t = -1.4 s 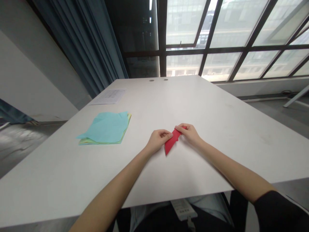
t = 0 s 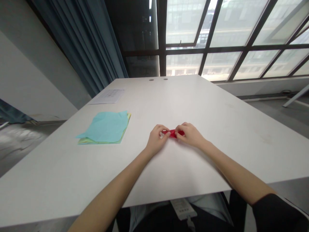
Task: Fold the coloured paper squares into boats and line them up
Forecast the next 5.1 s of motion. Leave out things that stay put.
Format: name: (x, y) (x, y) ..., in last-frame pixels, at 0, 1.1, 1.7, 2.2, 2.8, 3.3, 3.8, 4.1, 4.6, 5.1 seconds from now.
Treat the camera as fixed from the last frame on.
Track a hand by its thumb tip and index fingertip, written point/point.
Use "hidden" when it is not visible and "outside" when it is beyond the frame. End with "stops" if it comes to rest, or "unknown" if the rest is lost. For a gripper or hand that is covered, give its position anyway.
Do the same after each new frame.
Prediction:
red paper boat: (173, 133) (173, 137) (173, 137) (174, 136) (194, 108) (194, 106) stops
left hand: (169, 133)/(170, 132) (172, 140)/(172, 134) (172, 140)/(171, 134) (174, 140)/(170, 128) (172, 140)/(164, 127) (172, 140)/(164, 127) unknown
right hand: (177, 134)/(175, 134) (177, 138)/(173, 132) (176, 138)/(172, 135) (176, 136)/(175, 135) (194, 108)/(194, 108) (194, 106)/(194, 105) (197, 105)/(195, 104) (194, 102)/(191, 101) (176, 136)/(173, 125) unknown

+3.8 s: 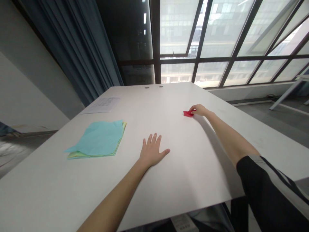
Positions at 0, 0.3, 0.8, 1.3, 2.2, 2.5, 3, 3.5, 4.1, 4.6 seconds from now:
light blue paper square: (99, 138) (99, 138) (99, 138) (98, 137) (95, 137) (119, 126) (158, 133) (164, 141) (167, 139) (168, 139)
right hand: (192, 112)/(190, 111) (189, 110)/(186, 109) (173, 145)/(169, 134) unknown

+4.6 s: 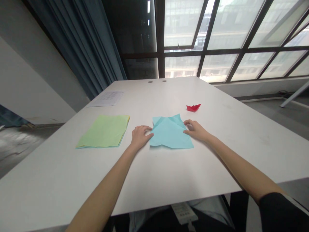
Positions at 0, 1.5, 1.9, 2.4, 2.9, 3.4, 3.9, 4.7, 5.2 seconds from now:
light blue paper square: (170, 132) (172, 139) (170, 139) (170, 139) (170, 138) (170, 138) (170, 138) (170, 138) (173, 134)
left hand: (153, 134)/(152, 130) (148, 134)/(155, 135) (162, 138)/(166, 136) (160, 142)/(163, 140) (167, 139)/(167, 135) (168, 143)/(163, 131) (165, 143)/(157, 130) (165, 143)/(159, 130) (159, 130)/(152, 119)
right hand: (184, 131)/(183, 124) (190, 130)/(183, 132) (179, 134)/(173, 132) (174, 140)/(170, 133) (173, 142)/(169, 131) (176, 143)/(174, 129) (180, 147)/(176, 128) (178, 144)/(178, 147) (186, 123)/(185, 126)

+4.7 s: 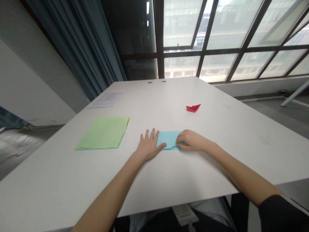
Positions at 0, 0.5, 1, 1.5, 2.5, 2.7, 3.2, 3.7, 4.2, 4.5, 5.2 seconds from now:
left hand: (165, 144)/(159, 131) (159, 131)/(152, 120) (161, 142)/(159, 133) (153, 136)/(149, 128) (150, 134)/(153, 134) (150, 135)/(154, 135) (166, 143)/(167, 135) (170, 152)/(170, 141) (171, 144)/(170, 140) (170, 147)/(168, 134) (168, 148)/(160, 132)
right hand: (178, 145)/(178, 148) (186, 124)/(185, 127) (186, 126)/(187, 130) (187, 133)/(187, 131) (189, 132)/(186, 132) (191, 131)/(186, 132) (180, 136)/(176, 134) (177, 146)/(173, 138) (175, 144)/(173, 139) (175, 146)/(171, 134) (179, 149)/(177, 130)

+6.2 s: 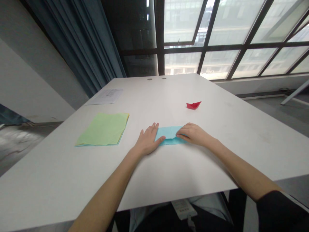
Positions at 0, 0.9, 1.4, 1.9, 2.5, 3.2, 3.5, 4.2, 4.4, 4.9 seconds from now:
left hand: (164, 137)/(159, 124) (154, 134)/(152, 128) (152, 132)/(151, 127) (149, 130)/(151, 128) (146, 131)/(150, 129) (144, 131)/(150, 131) (150, 130)/(153, 129) (170, 145)/(167, 133) (171, 148)/(168, 133) (165, 141)/(157, 128)
right hand: (178, 137)/(177, 137) (187, 128)/(185, 121) (187, 130)/(187, 122) (189, 128)/(188, 125) (191, 127)/(189, 126) (194, 127)/(189, 128) (193, 127)/(185, 128) (177, 151)/(172, 135) (176, 153)/(172, 135) (176, 141)/(175, 131)

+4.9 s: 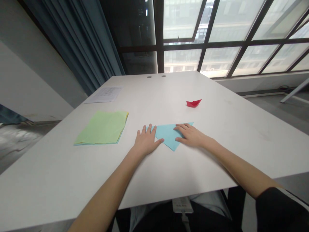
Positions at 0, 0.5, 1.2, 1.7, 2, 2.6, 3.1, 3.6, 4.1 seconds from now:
light blue paper square: (170, 135) (170, 134) (173, 142) (170, 141) (172, 144) (180, 160) (181, 150) (183, 143) (168, 124)
left hand: (164, 139)/(157, 127) (163, 140)/(150, 125) (162, 135)/(156, 125) (159, 131)/(156, 122) (161, 129)/(150, 117) (170, 138)/(168, 129) (171, 137)/(170, 133) (169, 136)/(169, 134) (156, 124)/(155, 123)
right hand: (176, 139)/(174, 129) (182, 129)/(183, 123) (180, 132)/(184, 131) (180, 135)/(183, 132) (185, 120)/(184, 123) (173, 126)/(173, 126) (180, 117)/(179, 118) (188, 112)/(186, 113) (174, 136)/(171, 125)

